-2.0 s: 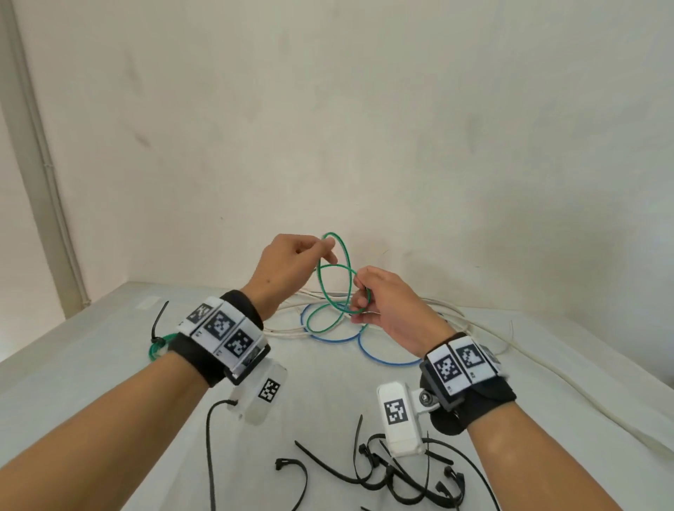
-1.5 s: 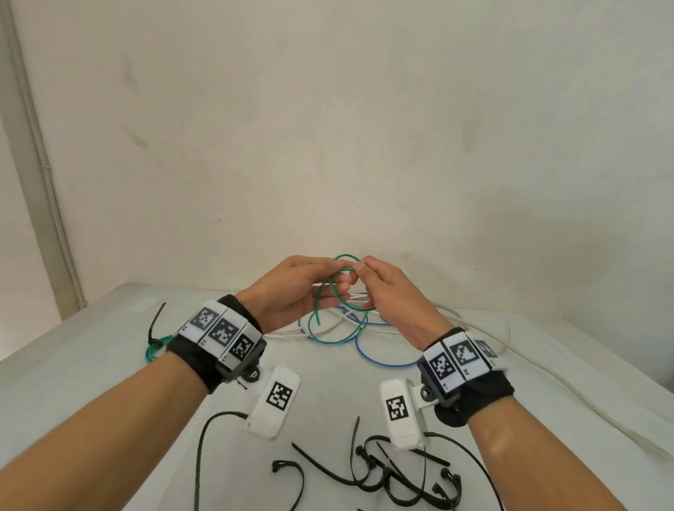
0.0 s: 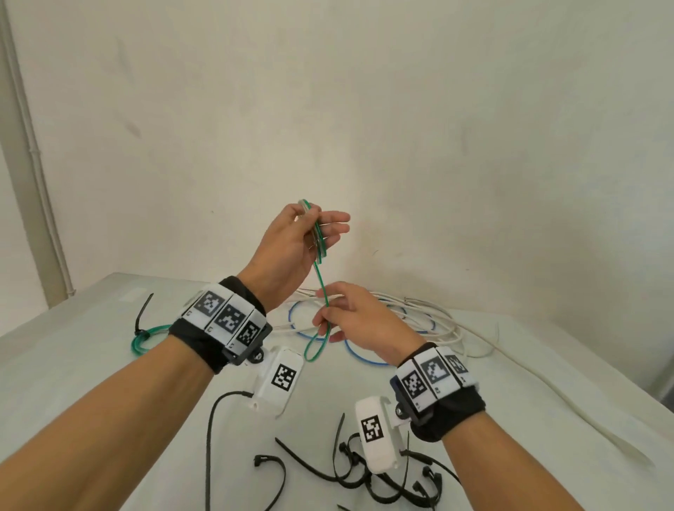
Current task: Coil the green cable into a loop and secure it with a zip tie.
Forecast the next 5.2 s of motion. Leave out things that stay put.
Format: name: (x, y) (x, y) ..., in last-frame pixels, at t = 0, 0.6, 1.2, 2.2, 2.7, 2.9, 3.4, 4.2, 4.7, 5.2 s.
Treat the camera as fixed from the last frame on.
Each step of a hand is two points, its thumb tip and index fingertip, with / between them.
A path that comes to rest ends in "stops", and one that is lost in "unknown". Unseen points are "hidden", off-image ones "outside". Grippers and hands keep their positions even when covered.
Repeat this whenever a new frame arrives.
green cable: (319, 258) (338, 254) (368, 263) (322, 237) (316, 233) (320, 240) (351, 254) (339, 261) (334, 257) (339, 263)
left hand: (314, 208)/(319, 209) (338, 263)/(339, 263) (345, 272)/(321, 292) (312, 193)/(315, 204) (314, 205)/(313, 211) (323, 212)/(320, 217) (351, 258)/(356, 262) (341, 226)/(329, 242) (329, 215)/(307, 243) (323, 225)/(306, 251)
right hand: (327, 310)/(316, 299) (364, 267)/(363, 270) (406, 272)/(386, 257) (330, 290)/(321, 279) (354, 287)/(344, 282) (336, 292)/(331, 283) (355, 250)/(356, 263) (359, 238)/(352, 250) (351, 263)/(330, 276) (357, 261)/(333, 257)

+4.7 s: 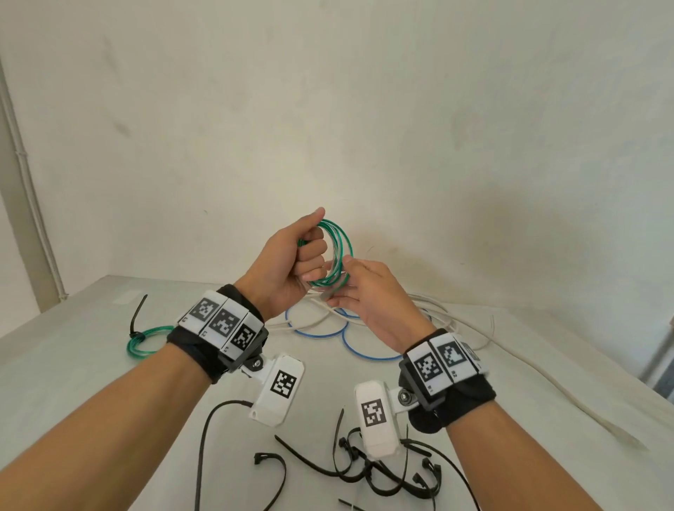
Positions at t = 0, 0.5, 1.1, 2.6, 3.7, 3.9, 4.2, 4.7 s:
green cable: (330, 253) (335, 259) (343, 283) (368, 299) (371, 310) (374, 317) (367, 317) (367, 310)
black zip tie: (335, 445) (335, 445) (335, 445) (334, 448) (320, 434) (335, 383) (341, 321) (356, 286)
left hand: (324, 211)/(302, 239) (317, 221)/(301, 248) (338, 238)/(346, 269) (338, 426)/(321, 429) (346, 410)/(337, 413) (334, 342)/(330, 351) (337, 286)/(332, 293) (336, 262)/(324, 266)
right hand: (346, 258)/(326, 272) (353, 257)/(329, 253) (359, 253)/(357, 272) (385, 269)/(382, 284) (382, 281)/(379, 299) (383, 286)/(377, 306) (372, 284)/(372, 309) (381, 263)/(377, 294)

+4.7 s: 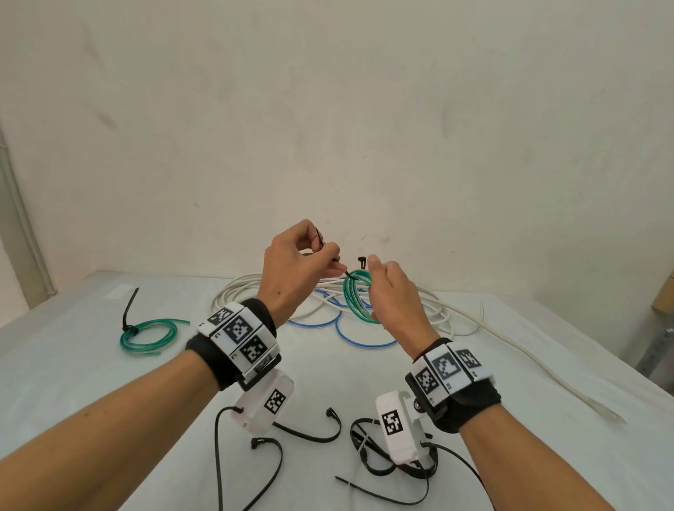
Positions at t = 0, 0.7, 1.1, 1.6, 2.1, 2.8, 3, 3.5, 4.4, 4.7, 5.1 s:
green cable: (359, 297) (348, 299) (350, 299) (353, 301) (353, 299) (342, 316) (342, 331) (341, 306) (350, 339) (354, 311) (345, 312)
black zip tie: (347, 272) (343, 261) (342, 268) (345, 270) (342, 268) (329, 294) (336, 303) (341, 276) (349, 338) (355, 305) (350, 296)
left hand: (328, 251)/(315, 254) (347, 240)/(350, 247) (348, 258)/(346, 263) (351, 261)/(348, 267) (348, 258)/(351, 264) (320, 228)/(322, 229) (318, 221)/(324, 224) (336, 254)/(340, 255) (317, 143)/(313, 154) (327, 278)/(340, 270) (350, 306)/(352, 285)
right hand: (372, 251)/(368, 281) (360, 253)/(344, 264) (358, 251)/(343, 260) (359, 254)/(345, 262) (360, 261)/(347, 267) (339, 286)/(328, 287) (345, 295)/(332, 299) (347, 267)/(335, 276) (355, 296)/(342, 316) (364, 264)/(346, 283) (361, 270)/(349, 282)

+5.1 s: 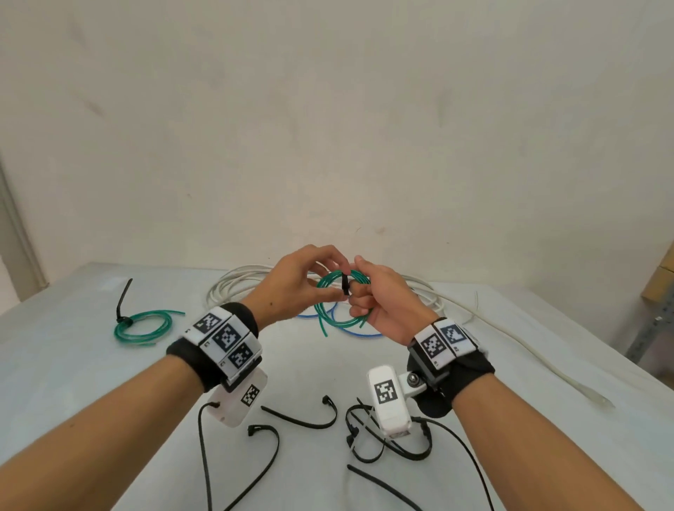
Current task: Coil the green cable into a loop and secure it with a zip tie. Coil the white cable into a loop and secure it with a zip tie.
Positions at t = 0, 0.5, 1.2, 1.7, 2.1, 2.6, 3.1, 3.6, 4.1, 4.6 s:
green cable: (341, 301) (330, 304) (330, 302) (329, 295) (328, 297) (312, 299) (264, 292) (188, 311) (159, 316) (123, 316)
black zip tie: (345, 284) (328, 255) (332, 249) (337, 240) (346, 237) (337, 244) (283, 249) (189, 285) (123, 292) (128, 297)
thick white cable: (416, 287) (416, 287) (416, 287) (416, 287) (416, 287) (416, 287) (416, 287) (416, 287) (416, 287) (314, 278)
left hand: (346, 295)/(347, 274) (332, 253)/(318, 262) (335, 244)/(327, 252) (347, 263)/(346, 264) (342, 265)/(346, 268) (334, 270)/(337, 272) (272, 281)/(289, 269) (178, 297)/(177, 311) (146, 315)/(139, 331) (186, 319)/(184, 314)
right hand: (356, 260)/(345, 271) (343, 268)/(334, 269) (346, 264)/(329, 271) (357, 260)/(346, 261) (342, 245)/(332, 255) (334, 251)/(325, 255) (312, 290)/(305, 307) (327, 308)/(326, 318) (333, 324)/(338, 332) (317, 322)/(320, 329)

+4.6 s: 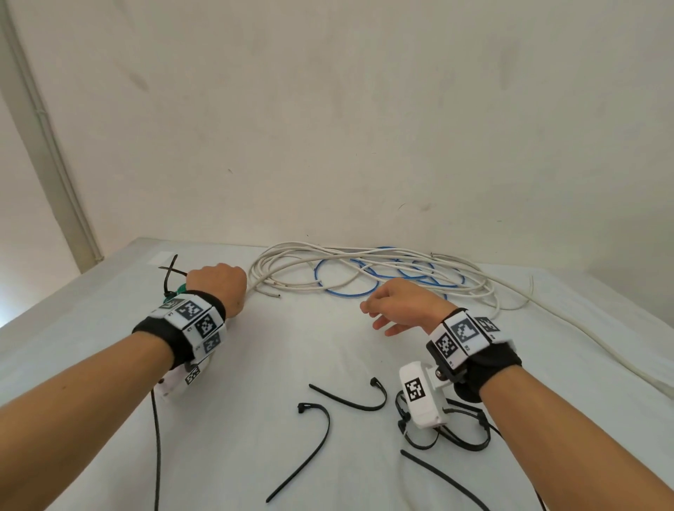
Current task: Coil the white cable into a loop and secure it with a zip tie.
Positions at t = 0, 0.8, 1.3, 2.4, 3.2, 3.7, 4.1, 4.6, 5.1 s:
thick white cable: (369, 257) (349, 245) (368, 249) (382, 259) (389, 244) (379, 233) (375, 222) (387, 198) (395, 198)
left hand: (232, 295)/(229, 290) (329, 246)/(332, 255) (341, 229)/(348, 230) (357, 242)/(339, 261) (373, 206)/(383, 243) (374, 192)/(364, 222) (384, 177)/(360, 207) (372, 147)/(361, 183) (374, 150)/(367, 182)
right hand: (362, 303)/(365, 309) (370, 232)/(358, 235) (432, 216)/(438, 240) (407, 245)/(390, 254) (408, 226)/(396, 204) (393, 217)/(393, 180) (385, 221)/(394, 183) (401, 171)/(401, 177) (419, 157)/(409, 172)

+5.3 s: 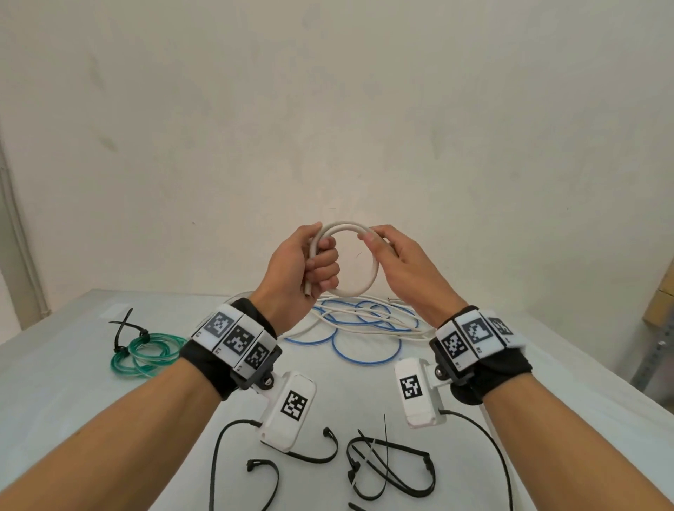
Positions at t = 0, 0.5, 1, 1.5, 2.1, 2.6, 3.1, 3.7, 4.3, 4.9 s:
thick white cable: (344, 258) (347, 257) (332, 207) (337, 221) (356, 250) (361, 248) (373, 264) (370, 254) (357, 229) (355, 227)
left hand: (322, 228)/(321, 247) (333, 215)/(325, 240) (306, 168)/(307, 195) (311, 186)/(308, 212) (348, 208)/(342, 237) (348, 238)/(356, 257) (364, 272)/(366, 284) (352, 232)/(354, 248) (339, 191)/(342, 225) (320, 198)/(334, 230)
right hand: (367, 232)/(358, 241) (381, 228)/(361, 219) (434, 257)/(429, 245) (425, 250)/(419, 247) (359, 224)/(355, 213) (360, 211)/(367, 225) (369, 242)/(368, 246) (374, 210)/(379, 240) (393, 196)/(381, 214) (402, 202)/(385, 224)

